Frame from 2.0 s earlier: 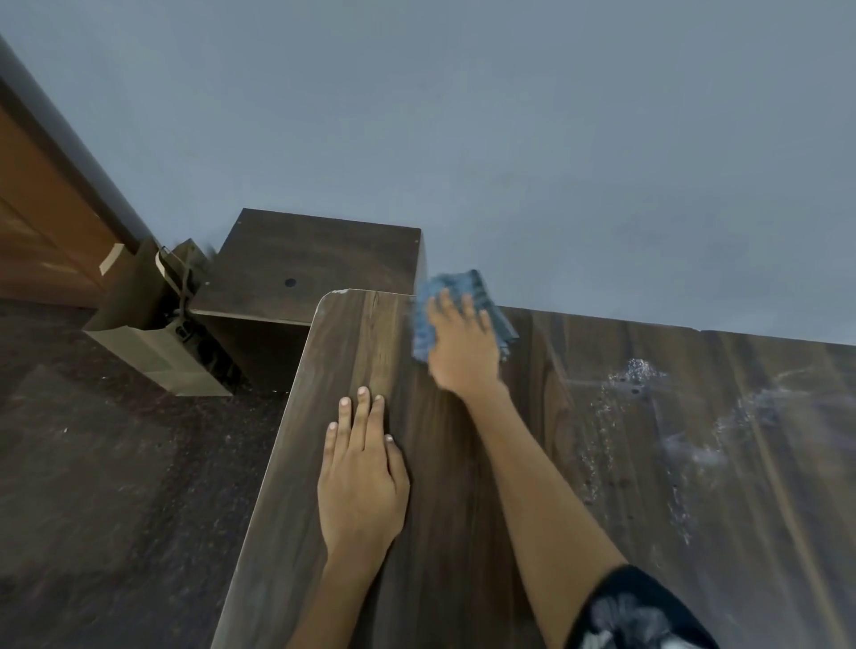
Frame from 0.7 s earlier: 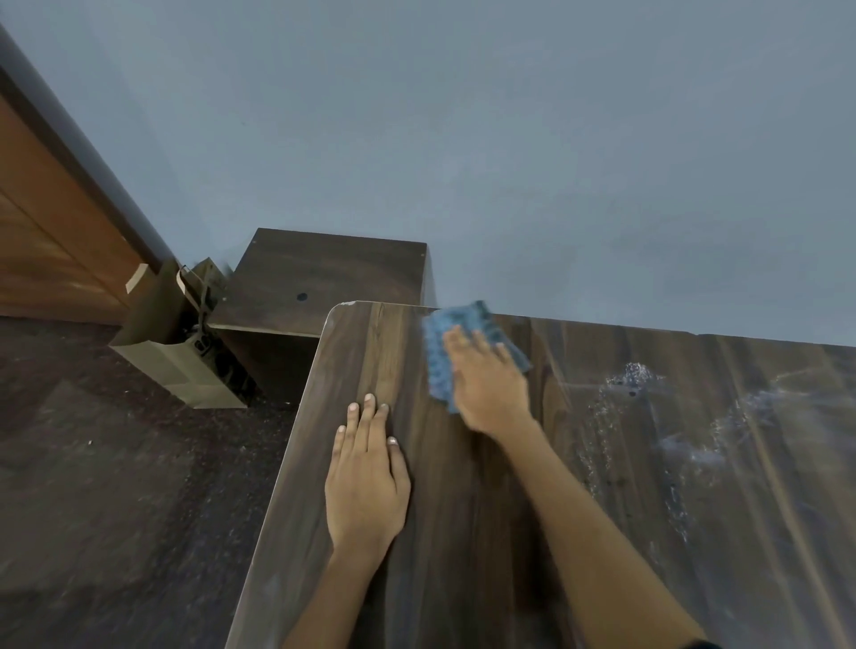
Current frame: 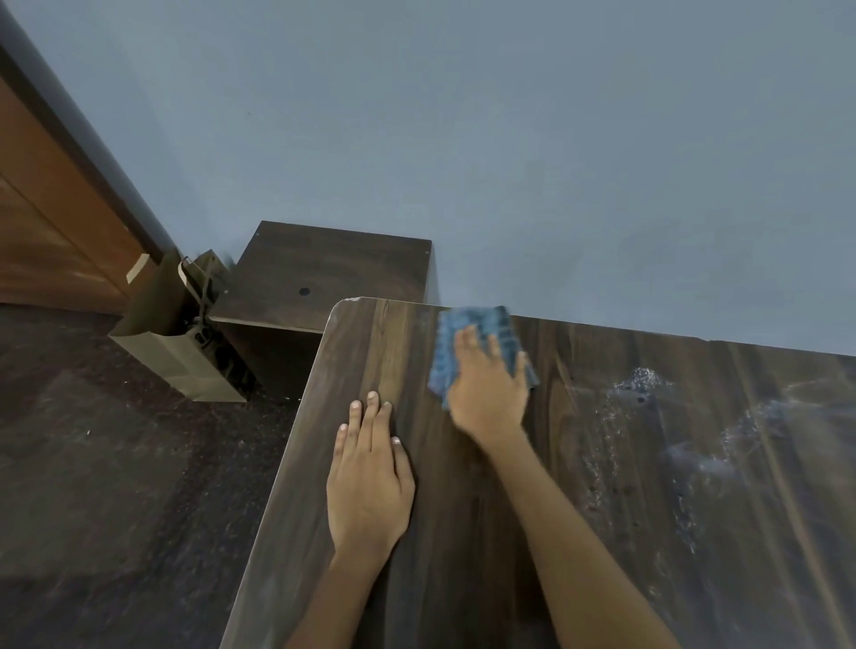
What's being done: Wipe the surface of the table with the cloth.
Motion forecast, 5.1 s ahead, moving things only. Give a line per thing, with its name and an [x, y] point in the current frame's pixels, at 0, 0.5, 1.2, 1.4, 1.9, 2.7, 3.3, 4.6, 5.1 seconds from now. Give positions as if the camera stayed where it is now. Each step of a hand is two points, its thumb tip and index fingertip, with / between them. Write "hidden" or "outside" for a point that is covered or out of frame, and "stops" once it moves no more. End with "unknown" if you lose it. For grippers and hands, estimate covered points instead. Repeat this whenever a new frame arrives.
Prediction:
blue cloth: [477, 353] [467, 378] [555, 412] [458, 516] [463, 629] outside outside outside outside
left hand: [391, 439]/[384, 406] [392, 438]/[385, 405] [398, 512]/[394, 476] [394, 549]/[390, 502] outside/[378, 592] outside outside outside outside
right hand: [455, 370]/[467, 318] [449, 397]/[449, 346] [523, 418]/[539, 374] [441, 570]/[432, 500] outside/[430, 593] outside outside outside outside

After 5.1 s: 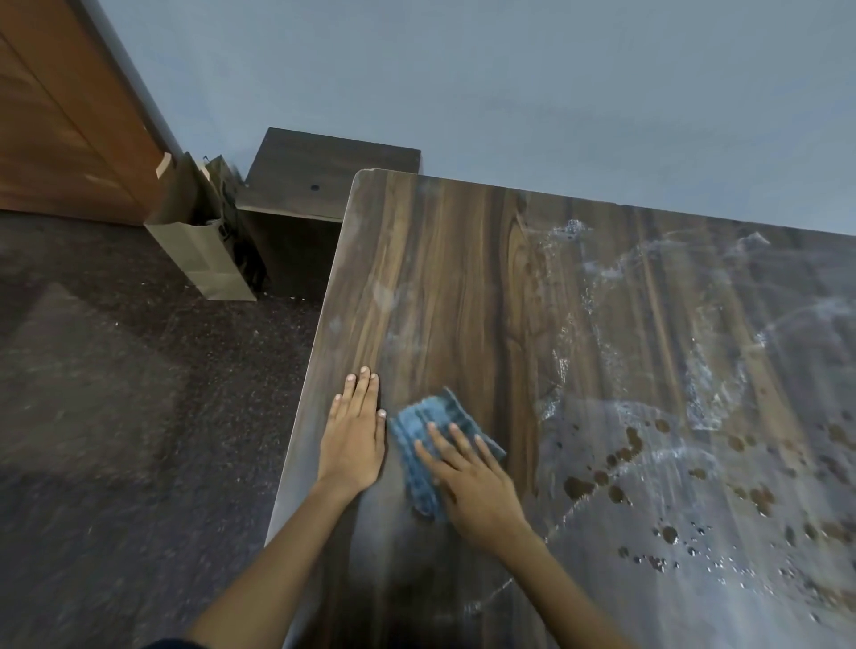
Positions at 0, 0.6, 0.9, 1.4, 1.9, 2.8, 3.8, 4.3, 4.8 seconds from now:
blue cloth: [439, 447] [481, 491] [466, 424] [486, 423] [493, 442] [518, 513] [462, 506] [528, 534] [518, 626]
left hand: [381, 408]/[369, 370] [378, 442]/[369, 399] [384, 465]/[374, 422] [385, 496]/[375, 444] [364, 523]/[367, 474] [386, 579]/[365, 517] [352, 580]/[344, 526] [351, 590]/[342, 536] [388, 590]/[378, 536]
right hand: [436, 482]/[418, 437] [477, 544]/[460, 481] [450, 439]/[445, 392] [468, 438]/[466, 390] [480, 462]/[471, 415] [505, 541]/[497, 486] [438, 529]/[435, 476] [507, 559]/[505, 503] outside/[494, 587]

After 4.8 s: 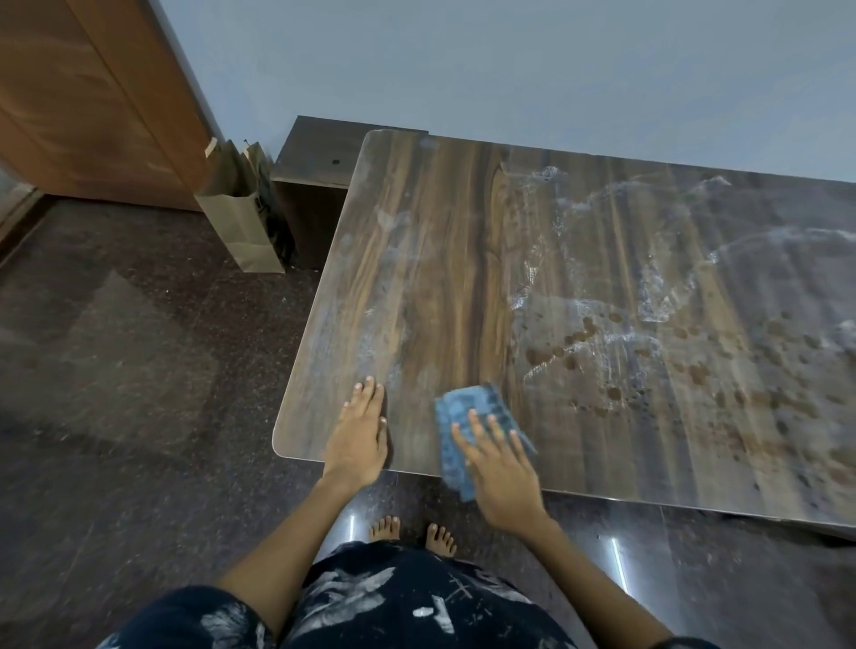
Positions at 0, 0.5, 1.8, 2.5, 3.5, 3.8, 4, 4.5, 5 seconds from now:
blue cloth: [477, 435] [496, 408] [509, 187] [517, 176] [514, 177] [532, 195] [522, 185] [535, 190] [540, 227]
left hand: [379, 410]/[373, 375] [449, 393]/[444, 360] [482, 193]/[472, 175] stops
right hand: [467, 448]/[461, 412] [491, 441]/[474, 420] [499, 200]/[492, 177] [509, 185]/[500, 166] [501, 184]/[499, 170] [521, 196]/[529, 187] [501, 182]/[517, 165] [516, 182]/[540, 172] [524, 226]/[537, 210]

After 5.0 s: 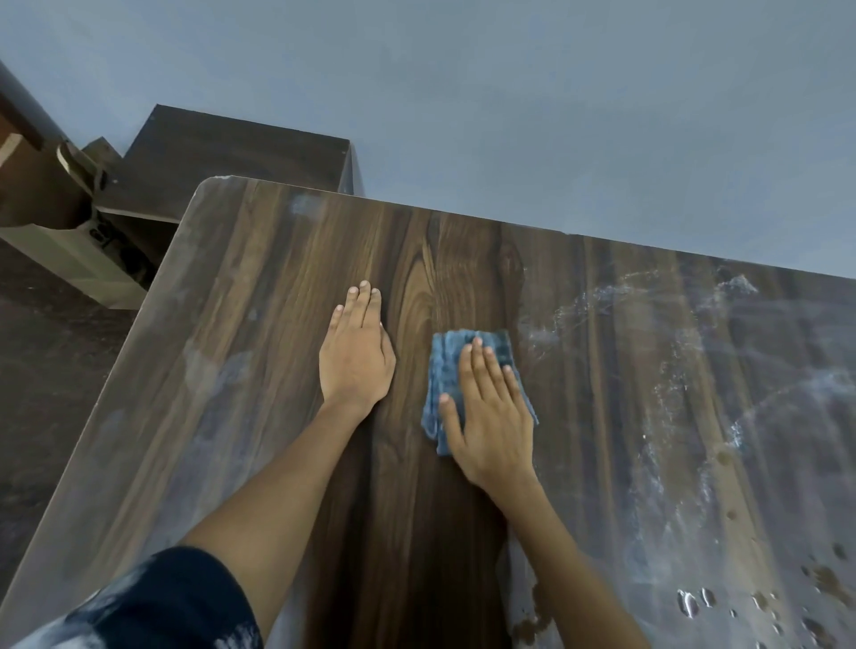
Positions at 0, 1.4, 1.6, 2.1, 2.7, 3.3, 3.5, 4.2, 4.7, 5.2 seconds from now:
blue cloth: [475, 388] [414, 468] [461, 542] [437, 503] [485, 516] outside [473, 622] [492, 648] outside outside
left hand: [376, 320]/[369, 286] [354, 453]/[345, 403] [352, 479]/[340, 428] [343, 512]/[332, 455] [334, 552]/[323, 485] [320, 600]/[310, 525] [317, 616]/[307, 540] outside/[294, 584] outside outside
right hand: [447, 391]/[473, 349] [391, 479]/[401, 429] [445, 551]/[447, 496] [413, 516]/[426, 463] [463, 516]/[484, 462] outside [449, 642]/[453, 574] outside/[469, 596] outside outside

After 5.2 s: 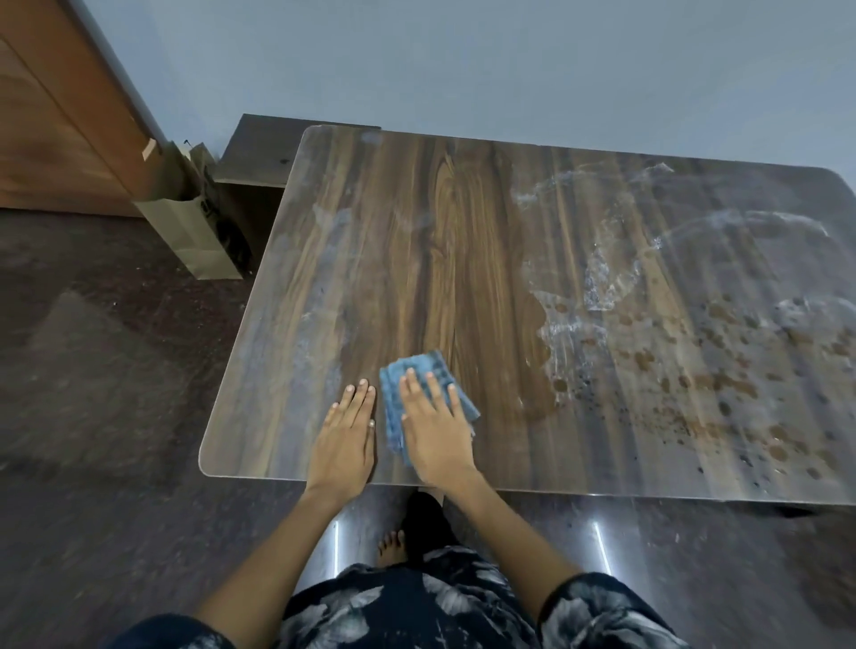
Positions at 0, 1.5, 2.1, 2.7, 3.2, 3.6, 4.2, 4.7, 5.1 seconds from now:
blue cloth: [424, 403] [497, 391] [555, 351] [560, 327] [537, 240] [543, 181] [550, 165] [544, 169] [508, 159]
left hand: [370, 419]/[367, 386] [444, 414]/[433, 375] [511, 390]/[492, 354] [506, 323]/[497, 307] [499, 230]/[494, 207] [497, 187]/[490, 169] [498, 179]/[491, 160] [497, 178]/[490, 160] [491, 184]/[486, 165]
right hand: [409, 417]/[409, 387] [481, 403]/[478, 367] [545, 351]/[539, 324] [551, 340]/[548, 313] [529, 244]/[525, 226] [529, 190]/[537, 162] [538, 167]/[546, 147] [535, 170]/[538, 150] [498, 166]/[497, 146]

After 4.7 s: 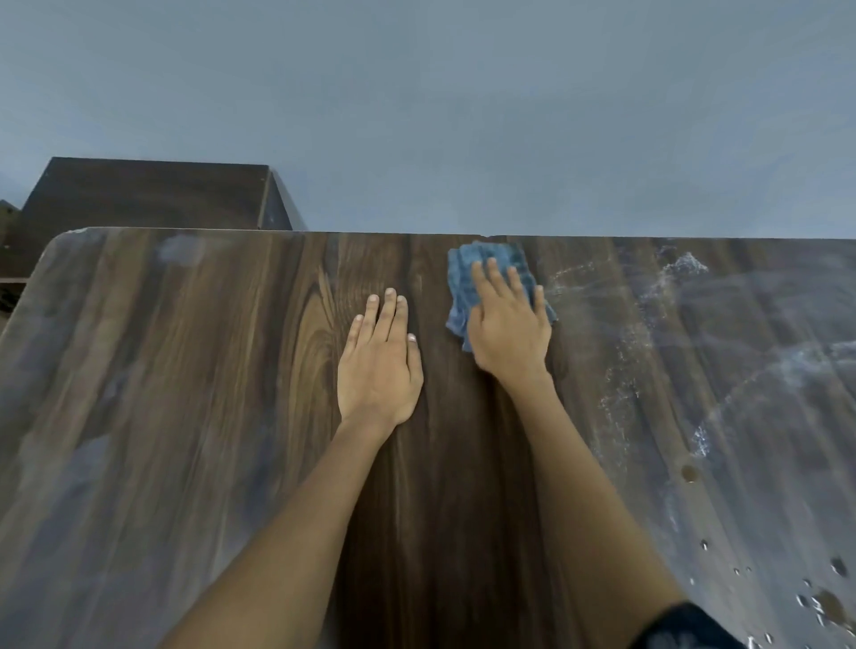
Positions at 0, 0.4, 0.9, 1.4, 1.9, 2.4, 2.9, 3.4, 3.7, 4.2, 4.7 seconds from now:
blue cloth: [495, 293] [430, 278] [522, 307] [517, 523] [458, 494] [560, 511] outside [574, 600] [486, 582] outside outside
left hand: [408, 329]/[395, 289] [398, 338]/[389, 296] [387, 397]/[383, 358] [379, 465]/[371, 420] [367, 564]/[354, 499] outside/[345, 562] outside/[334, 610] outside outside outside outside
right hand: [479, 299]/[482, 257] [412, 295]/[410, 252] [493, 323]/[505, 276] [511, 558]/[494, 492] [429, 537]/[424, 462] [537, 533]/[536, 466] outside [558, 626]/[547, 545] [455, 616]/[447, 539] outside outside

